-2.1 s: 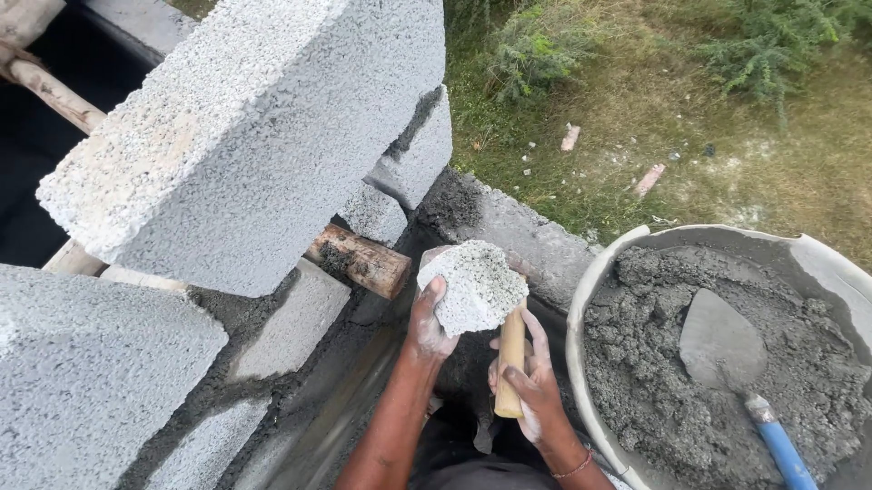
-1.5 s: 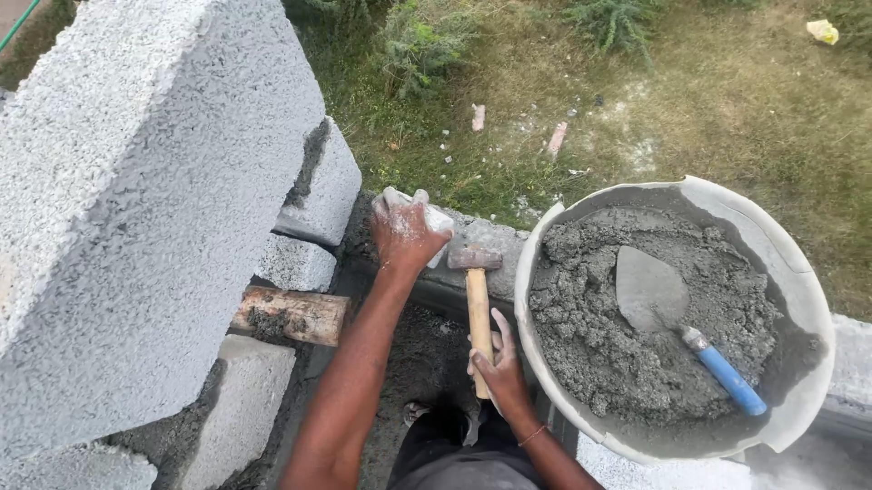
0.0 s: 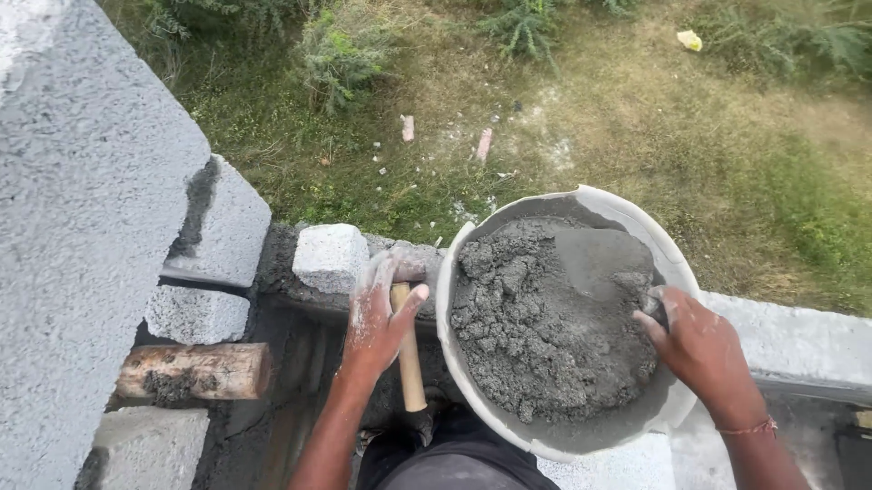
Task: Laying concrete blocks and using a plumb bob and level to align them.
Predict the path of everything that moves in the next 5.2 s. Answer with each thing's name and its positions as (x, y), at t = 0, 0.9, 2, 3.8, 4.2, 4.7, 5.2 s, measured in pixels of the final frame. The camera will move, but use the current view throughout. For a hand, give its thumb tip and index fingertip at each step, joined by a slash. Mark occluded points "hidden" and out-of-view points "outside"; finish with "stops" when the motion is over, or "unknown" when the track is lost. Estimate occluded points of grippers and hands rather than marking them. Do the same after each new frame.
blue-handled trowel: (624, 278) (566, 316) (364, 307) (518, 320) (280, 400) (549, 318) (578, 318)
left hand: (426, 289)/(390, 251) (479, 322)/(447, 278) (204, 303)/(190, 301) (183, 393)/(184, 374) (183, 404)/(193, 377) (202, 364)/(182, 353) (244, 336)/(191, 321)
right hand: (639, 317)/(661, 300) (575, 323)/(579, 310) (351, 313)/(371, 307) (559, 319)/(548, 299) (305, 368)/(320, 379) (584, 337)/(585, 312) (614, 341)/(615, 318)

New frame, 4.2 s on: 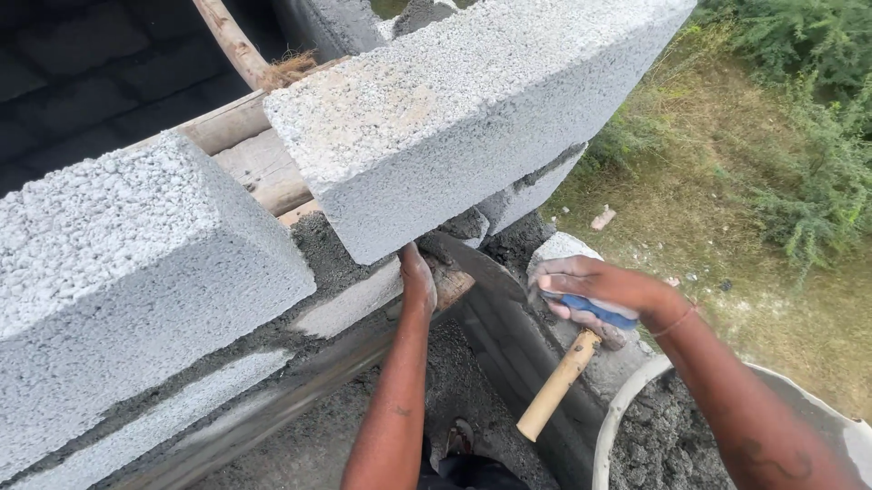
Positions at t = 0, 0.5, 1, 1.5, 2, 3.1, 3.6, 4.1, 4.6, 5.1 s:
small concrete block piece: (561, 256) (561, 256) (561, 256) (561, 256) (572, 251) (462, 240) (465, 219) (463, 208) stops
blue-handled trowel: (512, 284) (723, 459) outside outside outside stops
left hand: (406, 231)/(411, 222) (436, 219)/(424, 202) (493, 226)/(471, 187) (501, 225)/(478, 181) (590, 291)/(560, 229) (463, 265)/(434, 253) (433, 246)/(422, 228) (436, 231)/(413, 218) (454, 237)/(403, 213) (459, 227)/(410, 201)
right hand: (546, 282)/(537, 300) outside outside outside outside (490, 269)/(499, 241) (494, 228)/(501, 214) (487, 203)/(495, 192) stops

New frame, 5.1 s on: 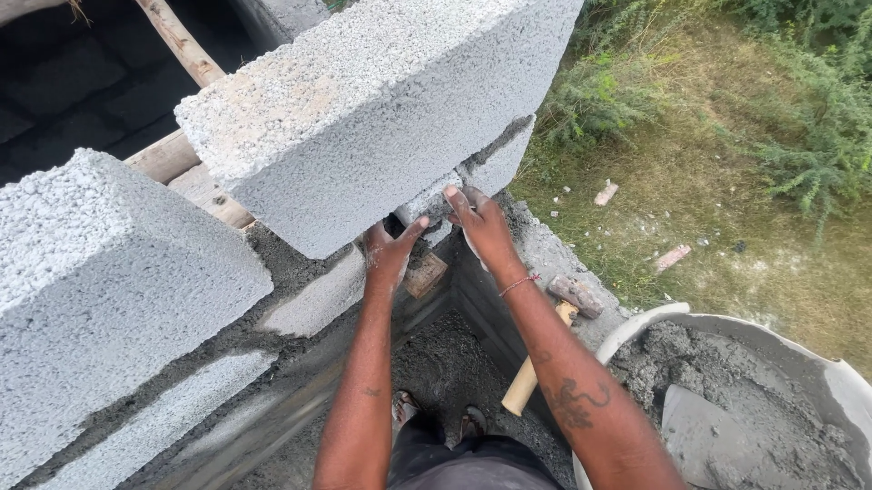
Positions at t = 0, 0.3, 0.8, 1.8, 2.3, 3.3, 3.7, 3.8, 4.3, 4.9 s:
blue-handled trowel: (719, 444) (719, 444) (719, 444) (719, 444) (719, 444) (719, 444) (731, 474) (727, 473) outside (723, 456)
left hand: (429, 223)/(383, 205) (428, 219)/(383, 204) (427, 221)/(382, 204) (426, 216)/(383, 207) (430, 210)/(391, 205) (429, 211)/(402, 214) (430, 211)/(384, 198) (427, 213)/(377, 199) (430, 220)/(390, 211) (435, 214)/(391, 201)
right hand: (452, 195)/(465, 190) (447, 203)/(461, 191) (449, 215)/(458, 196) (444, 240)/(457, 207) (530, 311)/(530, 293) (605, 389)/(612, 358) outside outside outside outside/(762, 470)

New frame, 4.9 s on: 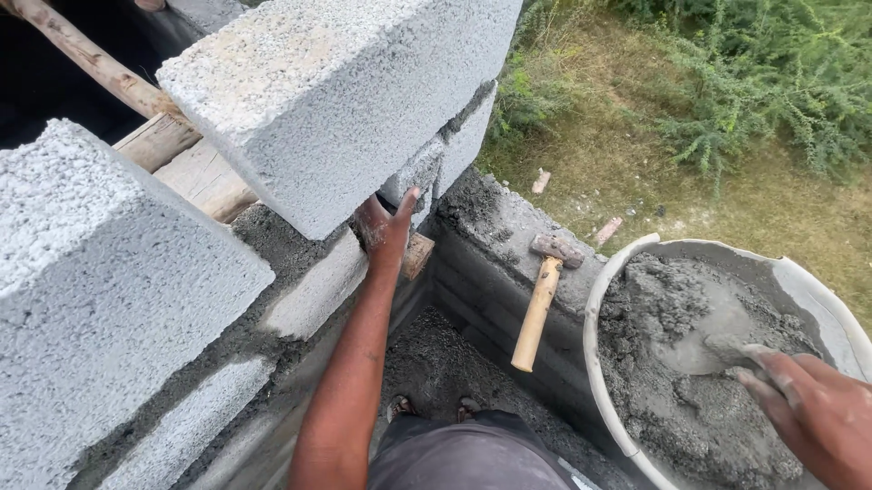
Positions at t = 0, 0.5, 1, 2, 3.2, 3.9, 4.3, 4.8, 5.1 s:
small concrete block piece: (414, 173) (406, 175) (403, 185) (397, 178) (408, 187) (412, 187) (406, 182) (404, 191) (397, 188)
blue-handled trowel: (711, 350) (455, 305) (597, 292) (664, 373) (556, 252) (678, 352) stops
left hand: (417, 191)/(369, 188) (410, 194)/(360, 186) (405, 200)/(369, 197) (404, 200)/(361, 195) (407, 206)/(371, 199) (409, 211)/(377, 207) (406, 225)/(391, 210) (402, 211)/(363, 213) (403, 207)/(353, 209)
right hand: (741, 386)/(744, 353) (509, 295)/(513, 288) (639, 318)/(643, 295) (684, 401)/(690, 382) (597, 288)/(599, 263) (425, 261)/(394, 224) (408, 216)/(386, 187) (643, 327)/(666, 283) (666, 350)/(695, 309)

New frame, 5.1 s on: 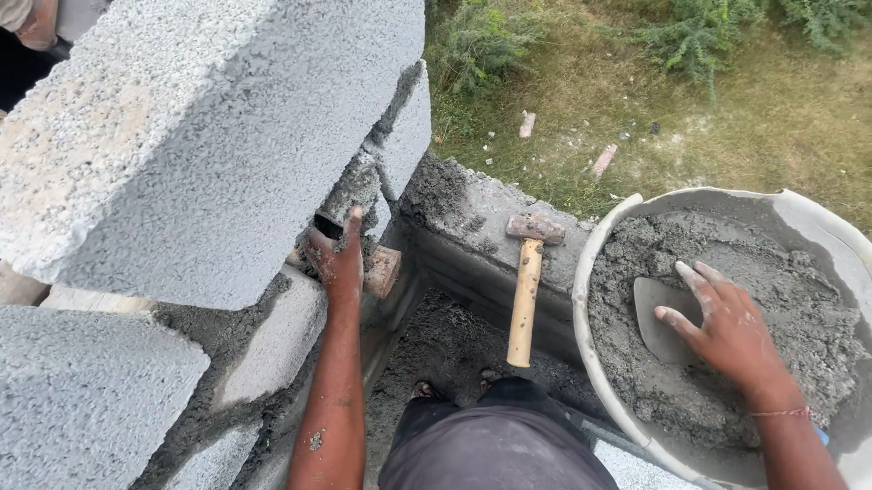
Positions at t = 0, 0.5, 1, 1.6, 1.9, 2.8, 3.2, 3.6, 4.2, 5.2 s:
small concrete block piece: (349, 195) (356, 192) (354, 187) (357, 188) (357, 191) (378, 253) (420, 351) (424, 363) (417, 375) (410, 405)
blue-handled trowel: (670, 327) (670, 327) (670, 327) (670, 327) (670, 327) (670, 327) (689, 325) (712, 342) (823, 341) (599, 274)
left hand: (357, 217)/(309, 226) (358, 214)/(315, 226) (352, 209)/(325, 227) (358, 212)/(320, 228) (356, 211)/(321, 230) (406, 282)/(326, 264) (444, 383)/(371, 349) (445, 392)/(383, 343) (440, 404)/(384, 356) (434, 438)/(359, 409)
right hand: (663, 316)/(688, 265) (654, 312)/(665, 270) (427, 262)/(420, 229) (424, 265)/(412, 241) (454, 257)/(444, 233) (538, 300)/(524, 274) (694, 358)/(703, 319) (740, 378)/(743, 349) (842, 352)/(847, 351) (640, 296)/(639, 267)

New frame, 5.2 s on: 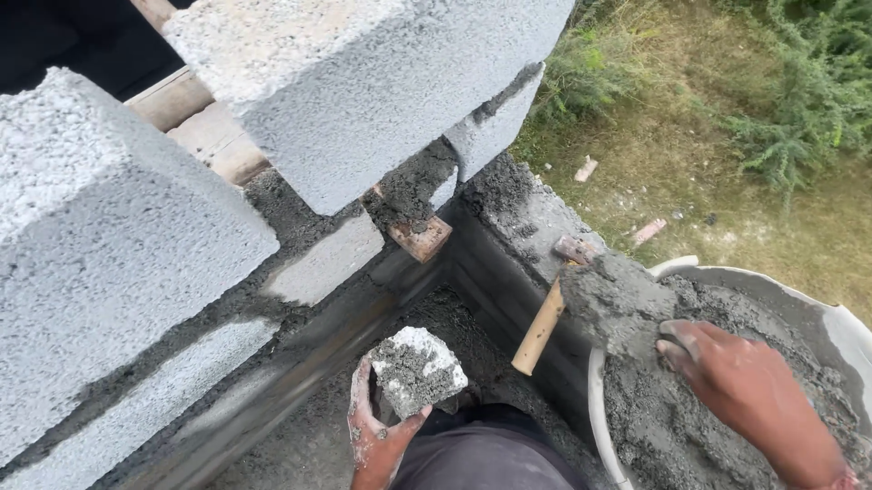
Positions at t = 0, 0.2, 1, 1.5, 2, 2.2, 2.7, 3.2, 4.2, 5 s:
small concrete block piece: (417, 372) (389, 392) (407, 380) (456, 228) (442, 218) (471, 271) (572, 339) (634, 344) (622, 351) (458, 218)
blue-handled trowel: (635, 318) (499, 267) (485, 244) (578, 288) (667, 322) (770, 395) (740, 404) (785, 373) (787, 464) (787, 464)
left hand: (430, 407)/(370, 357) (404, 425)/(343, 383) (426, 409)/(354, 368) (473, 261)/(402, 222) (464, 249)/(388, 212) (489, 305)/(428, 248) (574, 381)/(530, 297) (627, 389)/(591, 303) (621, 391)/(586, 305) (476, 261)/(407, 217)
right hand: (664, 354)/(671, 329) (526, 278)/(533, 279) (507, 244)/(508, 258) (606, 301)/(598, 311) (685, 350)/(689, 336) (787, 435)/(810, 426) (747, 426)/(764, 433) (808, 441)/(817, 411) (629, 394)/(662, 310) (484, 255)/(504, 198)

